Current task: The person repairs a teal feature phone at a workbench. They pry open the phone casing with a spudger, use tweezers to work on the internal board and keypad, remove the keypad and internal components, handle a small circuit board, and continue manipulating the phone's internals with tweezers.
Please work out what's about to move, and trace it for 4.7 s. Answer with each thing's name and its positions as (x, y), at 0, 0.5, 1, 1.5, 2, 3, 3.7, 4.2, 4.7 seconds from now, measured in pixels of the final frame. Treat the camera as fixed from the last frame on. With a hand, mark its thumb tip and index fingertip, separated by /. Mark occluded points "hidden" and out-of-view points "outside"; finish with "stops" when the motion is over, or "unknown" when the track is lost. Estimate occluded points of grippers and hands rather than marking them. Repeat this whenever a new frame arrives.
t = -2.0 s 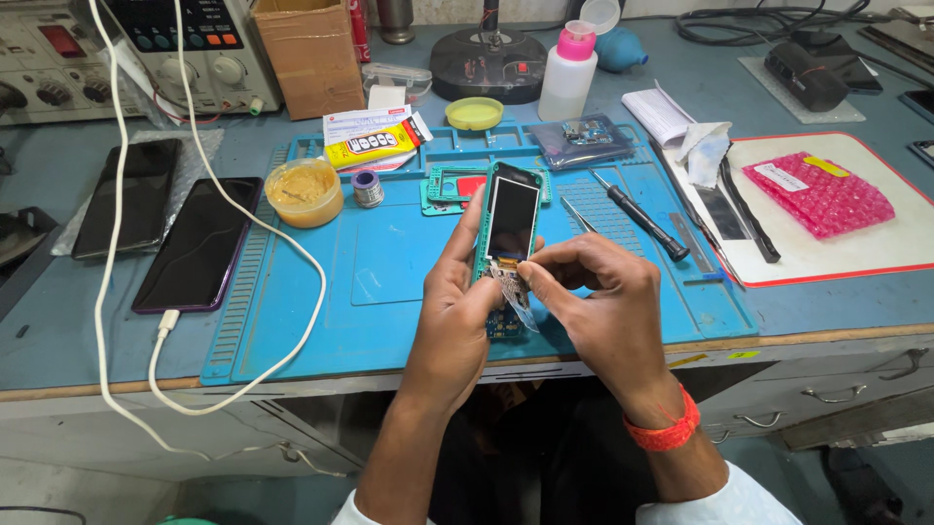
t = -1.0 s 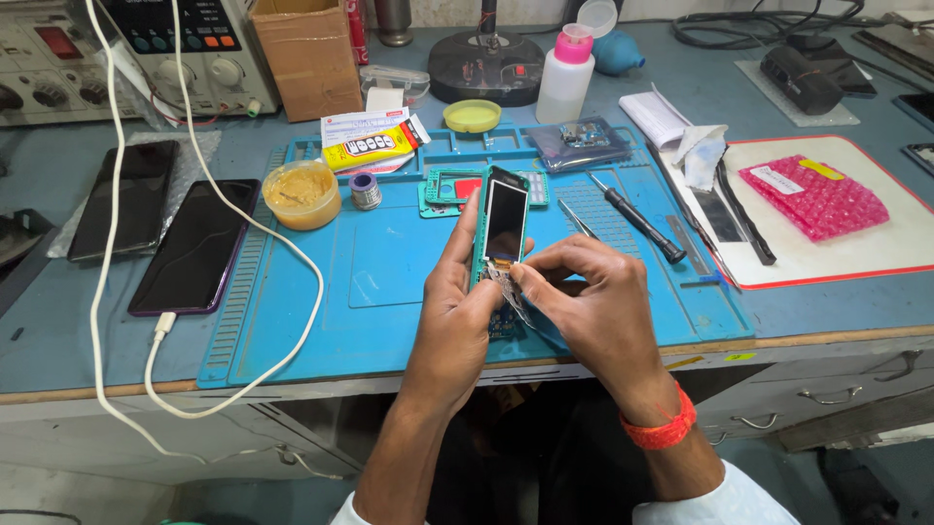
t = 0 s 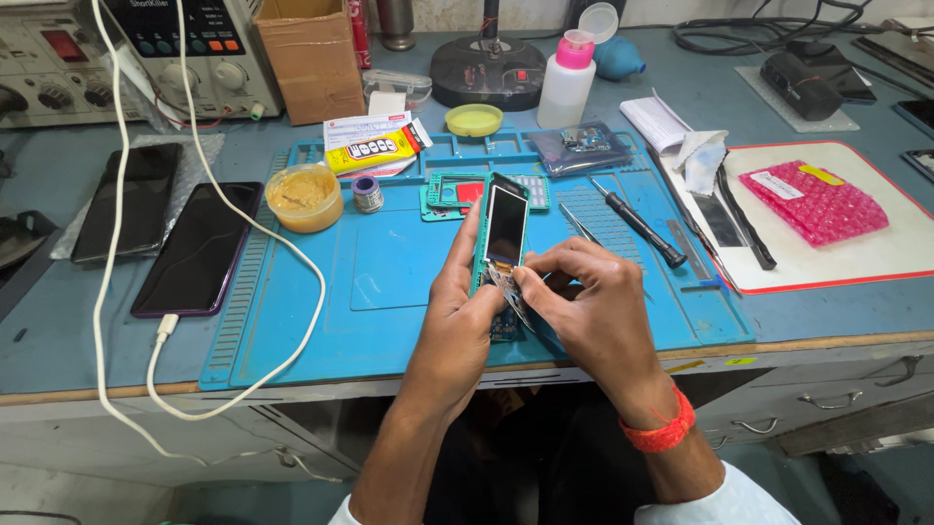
teal feature phone body: (501, 258) (501, 258) (505, 254) (518, 255) (514, 255) (512, 251) (523, 254) stops
left hand: (508, 283)/(489, 195) (509, 287)/(490, 193) (511, 295)/(489, 194) (524, 301)/(516, 195) (521, 302)/(507, 191) (515, 306)/(500, 191) (521, 311)/(517, 193) (513, 312)/(503, 190) (515, 316)/(509, 192)
right hand: (520, 273)/(523, 266) (520, 272)/(525, 267) (519, 280)/(516, 264) (527, 277)/(537, 276) (522, 280)/(527, 270) (521, 279)/(522, 265) (535, 277)/(542, 275) (531, 269)/(539, 258) (520, 278)/(527, 273)

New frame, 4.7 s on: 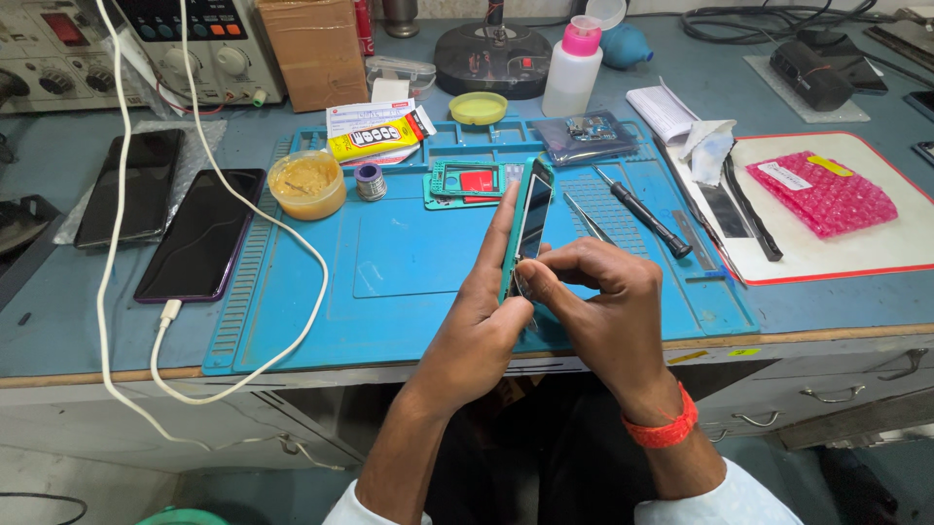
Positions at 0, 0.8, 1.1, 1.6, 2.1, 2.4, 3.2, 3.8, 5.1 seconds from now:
left hand: (518, 306)/(514, 181) (518, 306)/(515, 178) (521, 310)/(522, 179) (522, 303)/(514, 178) (539, 320)/(526, 182) (540, 323)/(526, 181) (532, 323)/(521, 176) (537, 326)/(527, 178) (529, 324)/(527, 176)
right hand: (524, 269)/(531, 264) (521, 265)/(526, 261) (526, 263)/(529, 261) (523, 268)/(529, 259) (536, 280)/(536, 264) stops

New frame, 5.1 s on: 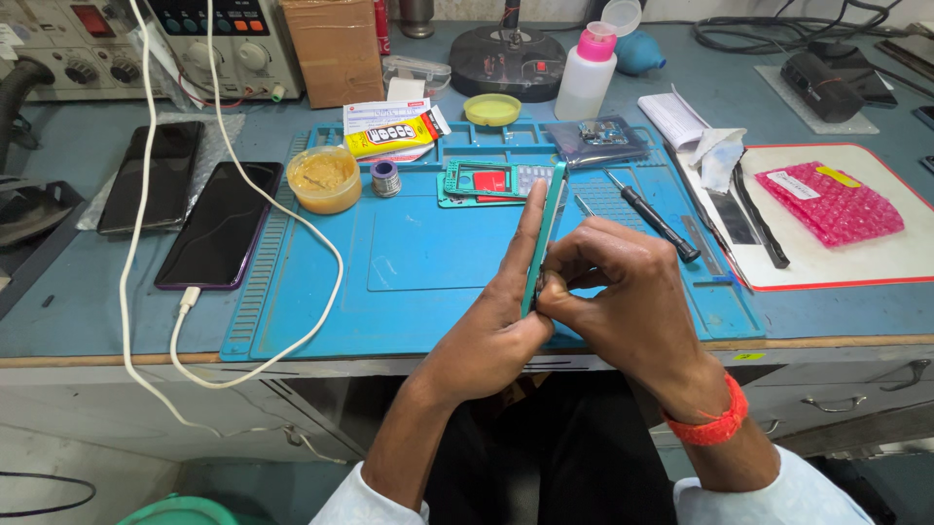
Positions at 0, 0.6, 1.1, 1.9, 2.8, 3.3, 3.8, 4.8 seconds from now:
teal feature phone body: (543, 245) (537, 245) (518, 246) (521, 254) (542, 276) (538, 284) stops
thin keypad dome sheet: hidden (539, 282) (522, 281) (552, 257) (571, 225) (541, 220) (552, 256) (600, 252)
small circuit board: (604, 133) (604, 133) (604, 133) (604, 133) (604, 133) (604, 133) (604, 133) (579, 180)
left hand: (537, 325)/(539, 181) (533, 324)/(536, 182) (527, 303)/(501, 178) (522, 306)/(503, 183) (551, 295)/(499, 219) (529, 223)/(528, 206) (553, 147)/(543, 121) (580, 108)/(587, 107)
right hand: (541, 285)/(549, 272) (549, 278)/(549, 263) (546, 330)/(551, 277) (584, 259)/(586, 247) (595, 257)/(607, 229) (583, 265)/(600, 220) (577, 257)/(578, 255) (628, 259)/(630, 259)

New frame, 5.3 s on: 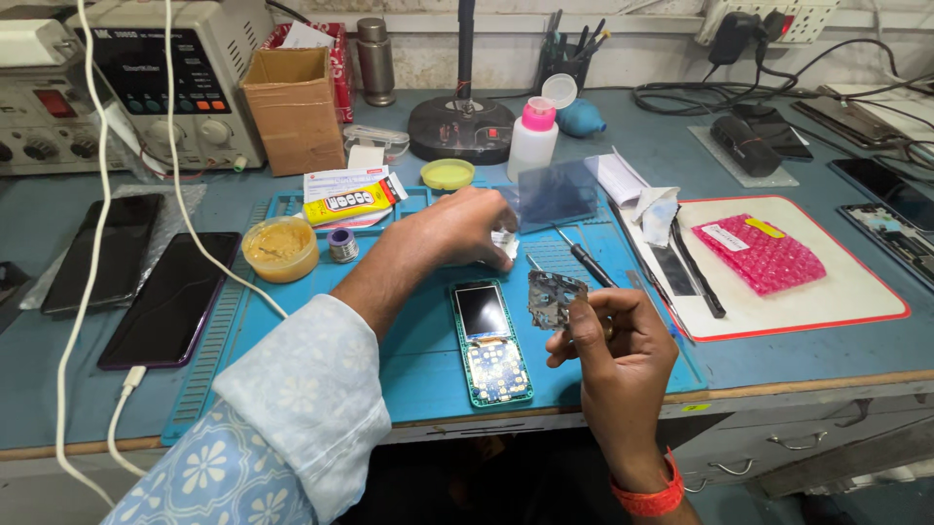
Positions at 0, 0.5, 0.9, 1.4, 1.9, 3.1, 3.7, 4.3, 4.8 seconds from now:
thin keypad dome sheet: (556, 300) (555, 301) (556, 304) (557, 304) (556, 305) (557, 308) (588, 271) (568, 249) (571, 242)
small circuit board: (504, 244) (499, 245) (487, 239) (488, 237) (494, 240) (569, 190) (560, 198) (574, 218) (573, 213)
left hand: (505, 268)/(514, 225) (499, 275)/(512, 227) (492, 250)/(503, 206) (478, 264)/(495, 216) (486, 253)/(500, 214) (584, 152)/(588, 162) (556, 157)/(602, 176) (566, 174)/(607, 202) (563, 172)/(612, 200)
right hand: (579, 306)/(582, 305) (578, 307)/(582, 306) (579, 310)/(583, 309) (577, 310)/(584, 309) (579, 311)/(583, 311) (580, 316)/(584, 316) (612, 270)/(613, 266) (584, 248)/(592, 236) (596, 245)/(600, 232)

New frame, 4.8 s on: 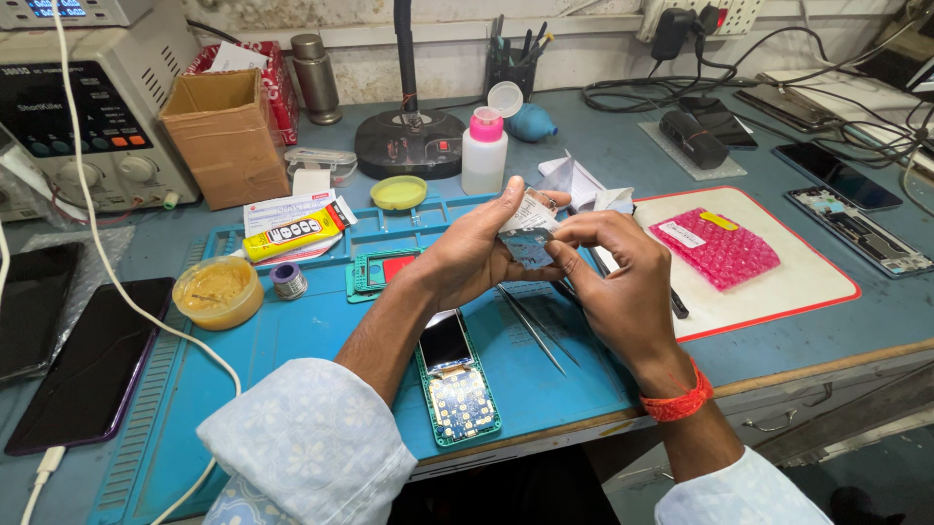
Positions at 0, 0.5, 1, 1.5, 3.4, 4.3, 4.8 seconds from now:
thin keypad dome sheet: (528, 248) (529, 246) (523, 258) (531, 247) (477, 303) (504, 320) (501, 314)
small circuit board: (528, 217) (525, 220) (521, 233) (501, 262) (319, 389) stops
left hand: (513, 177)/(566, 200) (515, 180)/(566, 197) (514, 178)/(570, 194) (520, 196)/(553, 208) outside (454, 357)/(463, 343) (483, 355)/(467, 339)
right hand: (554, 249)/(556, 236) (554, 251)/(556, 238) (552, 260)/(556, 245) (557, 244)/(558, 236) (499, 301)/(497, 297) (529, 328)/(544, 295) (525, 319)/(536, 315)

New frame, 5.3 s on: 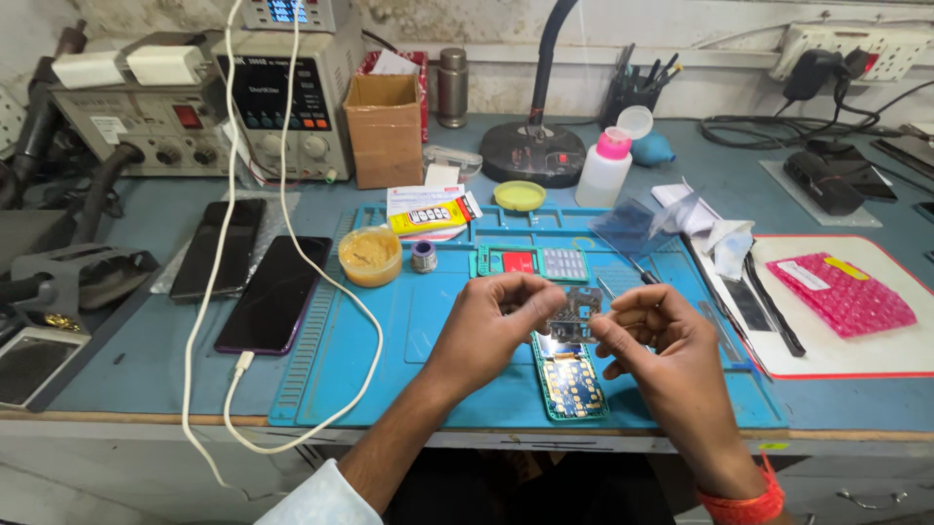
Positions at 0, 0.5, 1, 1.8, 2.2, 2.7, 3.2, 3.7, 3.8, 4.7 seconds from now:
thin keypad dome sheet: (574, 314) (428, 173) (390, 156) (395, 145) (394, 145) (392, 139) (393, 140) (388, 133) (387, 131) (375, 111)
left hand: (555, 297)/(559, 299) (415, 169)/(406, 165) (379, 151)/(374, 147) (386, 145)/(365, 123) (384, 130)/(371, 111) (389, 160)/(360, 115) (379, 158)/(360, 111) (429, 118)/(423, 94) (454, 132)/(450, 107) (467, 378)/(468, 309)
right hand: (599, 325)/(612, 312) (588, 341)/(596, 327) (513, 248)/(520, 192) (401, 148)/(417, 117) (395, 133)/(419, 123) (405, 156)/(416, 116) (414, 155)/(415, 106) (468, 187)/(459, 118) (506, 223)/(497, 155) (528, 402)/(577, 301)

